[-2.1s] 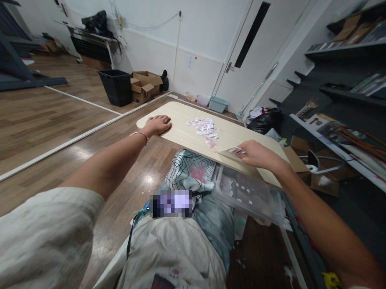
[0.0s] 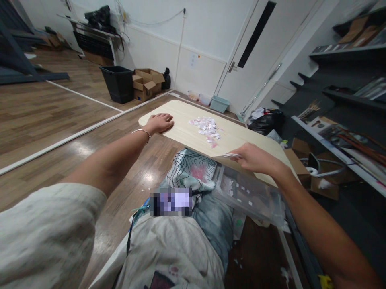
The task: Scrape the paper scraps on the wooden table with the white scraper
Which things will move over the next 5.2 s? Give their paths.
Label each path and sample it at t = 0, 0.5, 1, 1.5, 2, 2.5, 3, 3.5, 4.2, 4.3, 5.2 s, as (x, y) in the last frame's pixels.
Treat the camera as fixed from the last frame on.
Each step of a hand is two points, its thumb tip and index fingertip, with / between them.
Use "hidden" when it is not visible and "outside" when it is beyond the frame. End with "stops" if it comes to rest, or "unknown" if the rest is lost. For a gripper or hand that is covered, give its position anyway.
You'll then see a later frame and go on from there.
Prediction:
white slotted scraper: (228, 157) (236, 145) (228, 155) (232, 153) (233, 149) (230, 146) (225, 141) (227, 137) (230, 155) (226, 154) (223, 135)
right hand: (239, 159)/(235, 166) (238, 149)/(238, 149) (236, 159)/(238, 163) (235, 155)/(242, 156) (227, 151)/(235, 151) (229, 146)/(234, 148) (225, 141)/(229, 143) (222, 138)/(229, 140) (225, 157)/(230, 161) (222, 156)/(227, 160) (220, 134)/(223, 136)

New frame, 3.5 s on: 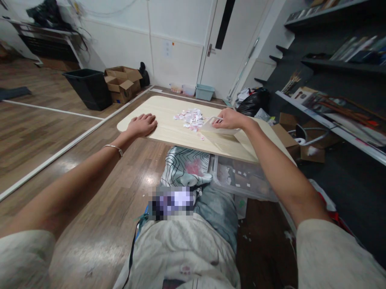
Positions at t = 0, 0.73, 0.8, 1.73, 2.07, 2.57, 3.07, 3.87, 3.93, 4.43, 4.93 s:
white slotted scraper: (215, 126) (220, 143) (217, 144) (211, 124) (224, 128) (227, 129) (242, 133) (243, 135) (243, 134) (232, 129) (220, 129)
left hand: (155, 121)/(156, 118) (157, 122)/(158, 119) (157, 122)/(158, 120) (157, 122)/(157, 122) (155, 152)/(162, 148) (160, 206)/(168, 199) (170, 194)/(170, 193) (173, 194)/(165, 192) (174, 191)/(166, 192) (172, 190)/(173, 191) unknown
right hand: (210, 127)/(217, 128) (216, 147)/(222, 149) (213, 147)/(218, 149) (207, 124)/(211, 125) (217, 129)/(225, 130) (222, 130)/(226, 128) (233, 137)/(241, 132) (234, 135)/(243, 133) (234, 134)/(243, 133) (225, 128)/(230, 127) (216, 127)/(220, 126)

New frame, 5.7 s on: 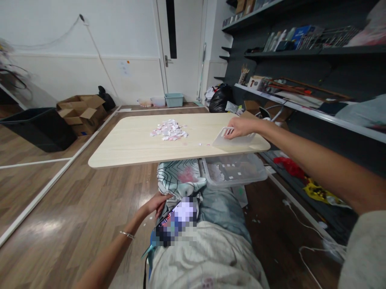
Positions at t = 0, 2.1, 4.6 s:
white slotted scraper: (228, 140) (217, 138) (224, 136)
left hand: (172, 193)/(158, 209) (150, 213)/(140, 218) (179, 197)/(172, 204)
right hand: (221, 140)/(232, 137) (215, 138)/(221, 139) (220, 136)/(228, 137)

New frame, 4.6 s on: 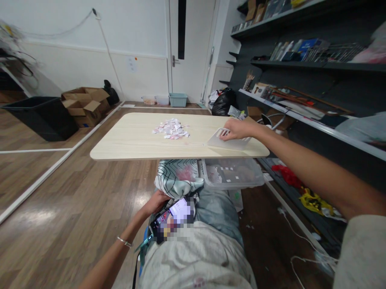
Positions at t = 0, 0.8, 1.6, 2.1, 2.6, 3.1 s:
white slotted scraper: (224, 140) (228, 146) (229, 146) (218, 154) (208, 156) (237, 147)
left hand: (176, 196)/(168, 203) (149, 146)/(148, 142) (148, 149)/(149, 142) (148, 149)/(150, 142) (160, 215)/(156, 215) (167, 223)/(159, 215)
right hand: (221, 140)/(228, 140) (225, 147)/(235, 147) (218, 140)/(223, 139) (205, 148)/(211, 146) (196, 153)/(200, 148) (227, 140)/(230, 139)

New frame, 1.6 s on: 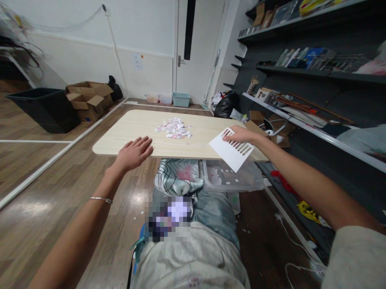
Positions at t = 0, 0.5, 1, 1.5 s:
white slotted scraper: (231, 149) (219, 155) (209, 157) (239, 150)
left hand: (150, 147)/(152, 139) (150, 147)/(153, 140) (159, 212)/(154, 212) (164, 221)/(157, 213)
right hand: (220, 142)/(225, 141) (207, 149)/(213, 148) (198, 153)/(202, 149) (229, 142)/(232, 141)

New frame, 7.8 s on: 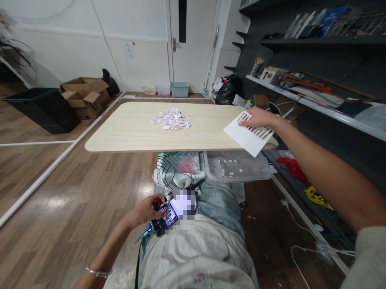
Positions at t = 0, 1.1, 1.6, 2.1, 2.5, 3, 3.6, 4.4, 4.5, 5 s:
white slotted scraper: (248, 133) (209, 128) (207, 129) (207, 131) (210, 134) (211, 136) (208, 129) (202, 139) (202, 138) (195, 147)
left hand: (166, 215)/(163, 205) (175, 198)/(163, 202) (174, 198)/(163, 202) (172, 197)/(162, 203) (169, 197)/(162, 204) stops
right hand: (239, 126)/(241, 125) (200, 126)/(198, 127) (200, 129)/(199, 129) (199, 131)/(198, 131) (200, 135)/(200, 133) (203, 132)/(202, 133) (203, 124)/(200, 124) (201, 138)/(199, 138) (200, 138)/(199, 138) (194, 146)/(194, 146)

